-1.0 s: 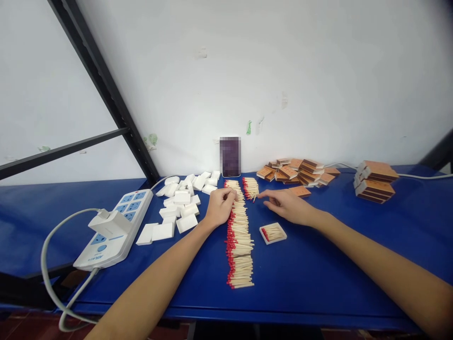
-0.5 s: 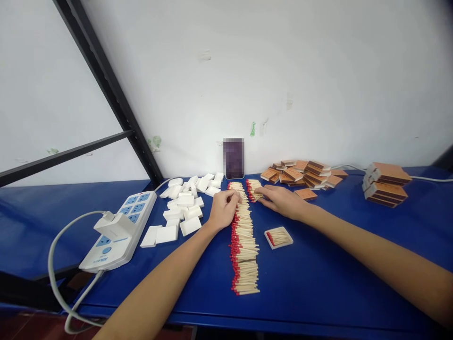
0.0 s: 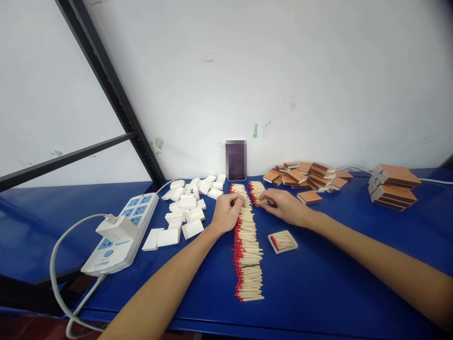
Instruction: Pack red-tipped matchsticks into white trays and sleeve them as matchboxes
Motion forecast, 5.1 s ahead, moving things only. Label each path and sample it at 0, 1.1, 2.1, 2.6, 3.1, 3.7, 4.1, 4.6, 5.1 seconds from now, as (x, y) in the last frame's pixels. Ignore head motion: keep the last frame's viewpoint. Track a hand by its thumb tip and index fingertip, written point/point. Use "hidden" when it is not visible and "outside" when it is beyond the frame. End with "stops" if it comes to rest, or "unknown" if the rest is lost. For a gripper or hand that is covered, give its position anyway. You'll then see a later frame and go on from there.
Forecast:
right hand: (262, 205)/(261, 204) (265, 204)/(263, 206) (266, 203)/(271, 205) (267, 207)/(266, 209) (268, 208)/(268, 210) (268, 208)/(262, 209) (268, 209)/(263, 209) (269, 213)/(270, 215) (269, 210)/(265, 211)

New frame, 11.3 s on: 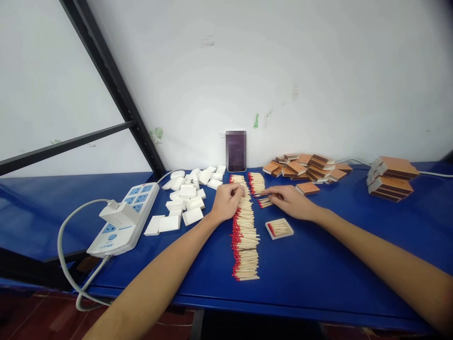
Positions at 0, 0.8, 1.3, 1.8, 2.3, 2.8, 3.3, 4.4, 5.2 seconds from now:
right hand: (270, 197)/(260, 196) (270, 196)/(261, 198) (270, 197)/(263, 200) (270, 197)/(260, 195) (269, 196)/(264, 199) (270, 205)/(262, 199) (268, 206)/(267, 209) (273, 202)/(272, 206) (273, 202)/(273, 205)

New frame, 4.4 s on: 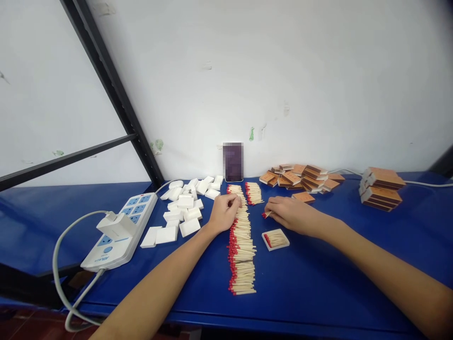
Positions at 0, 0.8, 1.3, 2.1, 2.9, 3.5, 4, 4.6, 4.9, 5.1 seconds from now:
white tray of matches: (275, 239) (275, 239) (275, 239) (275, 239) (276, 241) (276, 241) (276, 241) (276, 241) (273, 239) (267, 229)
small bunch of red-tipped matchsticks: (268, 213) (268, 213) (268, 211) (275, 236) (276, 239) (275, 240) (275, 240) hidden hidden hidden
single red-tipped matchstick: hidden hidden hidden (263, 223) (263, 223) (262, 223) (278, 233) (275, 234) hidden hidden
right hand: (269, 212)/(269, 216) (269, 212)/(269, 216) (268, 212)/(268, 215) (277, 243)/(275, 244) (274, 239)/(276, 241) (268, 221)/(272, 226) (290, 232)/(293, 234) (282, 234)/(293, 239) (275, 252)/(275, 232) (278, 237)/(273, 227)

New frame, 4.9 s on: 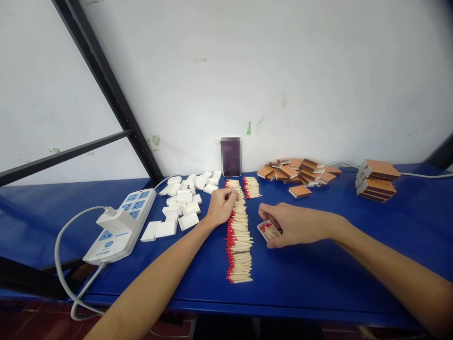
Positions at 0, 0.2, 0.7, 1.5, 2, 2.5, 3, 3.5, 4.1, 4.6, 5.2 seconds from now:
white tray of matches: (269, 231) (264, 222) (261, 217) (261, 217) (266, 217) (270, 219) stops
right hand: (271, 243)/(271, 224) (274, 229)/(269, 220) (273, 222)/(269, 220) (270, 217)/(261, 217) (274, 224)/(265, 215) (280, 226)/(270, 217) (278, 228)/(267, 217) (265, 201)/(263, 203) (262, 204)/(259, 199) (274, 222)/(263, 214) (261, 199)/(259, 201)

